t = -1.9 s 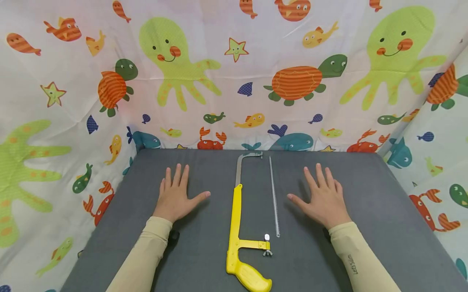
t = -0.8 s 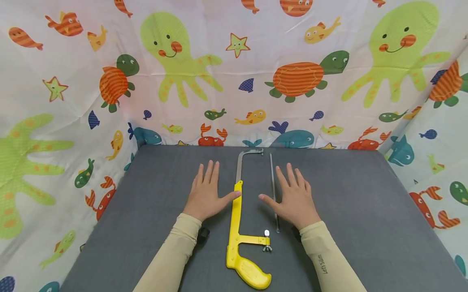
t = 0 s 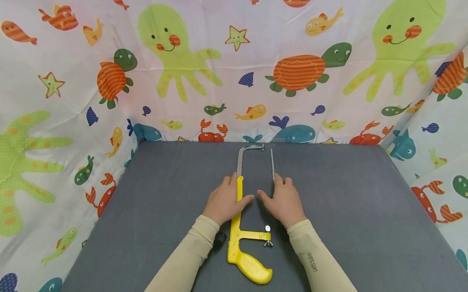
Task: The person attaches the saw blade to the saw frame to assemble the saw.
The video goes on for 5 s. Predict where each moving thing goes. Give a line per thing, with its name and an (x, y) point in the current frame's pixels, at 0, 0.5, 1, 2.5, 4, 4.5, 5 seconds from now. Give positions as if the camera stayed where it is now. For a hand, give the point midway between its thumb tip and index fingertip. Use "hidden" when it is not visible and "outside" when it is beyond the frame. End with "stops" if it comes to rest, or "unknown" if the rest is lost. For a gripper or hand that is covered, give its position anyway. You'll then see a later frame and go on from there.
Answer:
thin metal saw blade: (273, 174) (275, 185) (274, 185) (269, 188) (266, 187) stops
right hand: (269, 183) (278, 191) (280, 198) (271, 192) (268, 192) stops

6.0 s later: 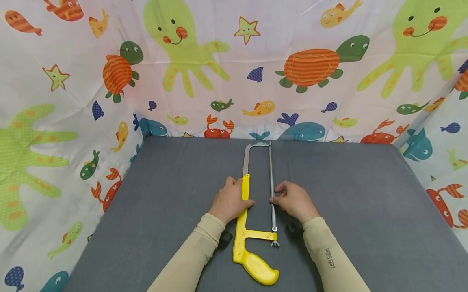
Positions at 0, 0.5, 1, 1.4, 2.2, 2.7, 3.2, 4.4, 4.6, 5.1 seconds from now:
left hand: (249, 189) (249, 196) (247, 205) stops
right hand: (275, 195) (276, 210) (278, 236) (279, 239) (274, 237) stops

